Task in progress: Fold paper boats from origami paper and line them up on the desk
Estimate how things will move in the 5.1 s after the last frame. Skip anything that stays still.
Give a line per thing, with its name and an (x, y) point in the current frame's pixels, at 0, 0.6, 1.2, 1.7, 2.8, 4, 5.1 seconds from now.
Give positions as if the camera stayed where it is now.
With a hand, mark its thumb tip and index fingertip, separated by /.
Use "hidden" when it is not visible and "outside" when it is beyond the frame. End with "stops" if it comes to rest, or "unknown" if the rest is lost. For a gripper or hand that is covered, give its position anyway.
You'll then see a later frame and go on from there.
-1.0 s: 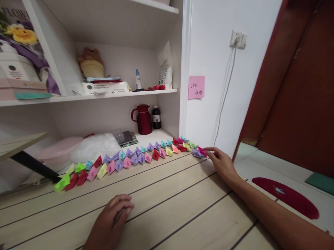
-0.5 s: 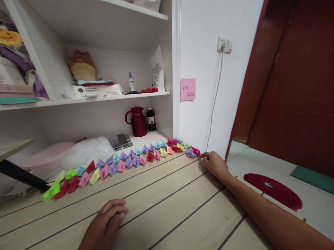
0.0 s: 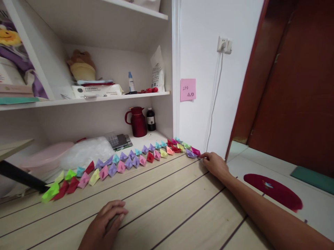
left hand: (123, 215)/(127, 216) (123, 214)/(127, 215) (122, 215)/(127, 216) (123, 214)/(127, 216) outside unknown
right hand: (206, 160)/(201, 158) (206, 160)/(201, 158) (204, 158)/(201, 150) (208, 156)/(206, 150) outside outside outside

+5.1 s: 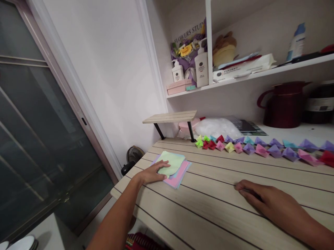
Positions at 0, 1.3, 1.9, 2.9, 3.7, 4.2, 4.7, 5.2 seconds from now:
light green origami sheet: (171, 162) (171, 163) (171, 163) (306, 192) (284, 206) (293, 231) (308, 218) (309, 223)
left hand: (168, 180)/(171, 168) (168, 181)/(171, 169) (167, 173)/(170, 166) (294, 172)/(291, 170) (264, 177)/(264, 184) (282, 194)/(273, 204) (272, 188)/(271, 177) (301, 229)/(282, 195)
right hand: (242, 192)/(237, 190) (243, 191)/(236, 191) (241, 191)/(236, 191) (324, 162)/(290, 162) (306, 194)/(292, 188) (291, 196)/(300, 200) (333, 199)/(325, 189) outside/(303, 201)

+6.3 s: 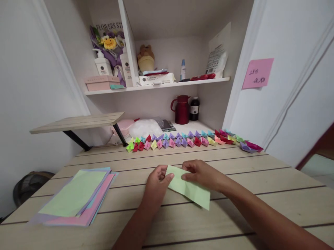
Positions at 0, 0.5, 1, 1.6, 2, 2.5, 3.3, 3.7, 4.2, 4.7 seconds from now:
light green origami sheet: (188, 186) (167, 181) (172, 194) (183, 189) (183, 194) (186, 197) (186, 194) (183, 194) (177, 190) (176, 176)
left hand: (175, 175)/(171, 171) (168, 169)/(170, 168) (172, 177)/(171, 171) (180, 192)/(184, 192) (180, 194)/(189, 193) (182, 197)/(194, 195) (185, 194)/(191, 193) (180, 194)/(189, 191) (175, 181)/(173, 179) (178, 175)/(175, 170)
right hand: (184, 178)/(187, 178) (179, 163)/(171, 167) (184, 176)/(183, 178) (195, 182)/(191, 183) (188, 176)/(190, 176) (188, 178)/(184, 168) (185, 184)/(184, 177) (185, 180)/(175, 160) (181, 174)/(170, 158) (175, 169)/(180, 169)

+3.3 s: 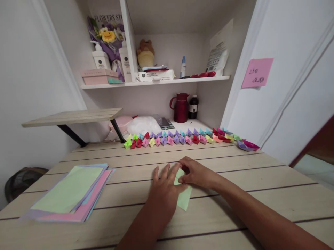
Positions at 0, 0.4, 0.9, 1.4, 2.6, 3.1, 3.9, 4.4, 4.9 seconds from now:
light green origami sheet: (183, 191) (181, 191) (174, 186) (173, 173) (175, 169) (180, 171) (179, 178) stops
left hand: (182, 190)/(188, 190) (177, 191)/(186, 188) (173, 178)/(170, 175) (176, 171)/(172, 167) (165, 174)/(175, 165) (172, 187)/(178, 177) (170, 195)/(185, 184) (169, 192)/(185, 178) (175, 191)/(185, 181)
right hand: (182, 180)/(181, 174) (182, 177)/(173, 156) (179, 171)/(168, 155) (173, 165)/(178, 166) (187, 170)/(181, 173) (192, 174)/(187, 173) (186, 172)/(187, 171) (186, 171)/(190, 171) (183, 175)/(178, 167)

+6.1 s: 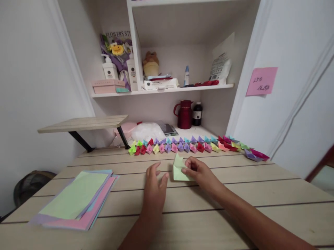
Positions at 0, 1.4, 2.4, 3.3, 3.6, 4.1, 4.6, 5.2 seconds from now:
light green origami sheet: (181, 169) (174, 176) (181, 186) (183, 191) (179, 190) (181, 189) (182, 187) (182, 179)
left hand: (165, 174)/(161, 163) (168, 169)/(173, 170) (174, 176)/(179, 180) (175, 190)/(174, 191) (175, 190)/(175, 187) (176, 192)/(174, 194) (176, 188)/(172, 193) (180, 181)/(178, 180)
right hand: (182, 169)/(188, 171) (182, 162)/(181, 175) (180, 180)/(178, 172) (185, 180)/(178, 170) (181, 189)/(174, 167) (179, 181)/(176, 164) (180, 182)/(180, 161) (180, 177)/(177, 161)

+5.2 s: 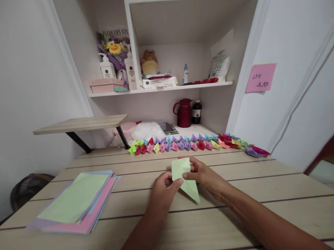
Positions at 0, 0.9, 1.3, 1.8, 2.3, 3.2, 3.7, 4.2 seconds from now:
light green origami sheet: (185, 178) (181, 182) (182, 188) (186, 187) (192, 185) (184, 186) (177, 174) (183, 178)
left hand: (182, 180)/(180, 179) (179, 178)/(177, 185) (179, 178)/(174, 182) (179, 178)/(180, 173) (186, 183)/(183, 175) (179, 176)/(175, 180) (169, 170)/(169, 172) (172, 170)/(177, 171)
right hand: (183, 175)/(179, 160) (181, 185)/(178, 152) (180, 183)/(178, 177) (181, 174)/(181, 172) (182, 172)/(182, 172) (182, 173)/(187, 171) (189, 158)/(187, 158) (189, 160)/(184, 156)

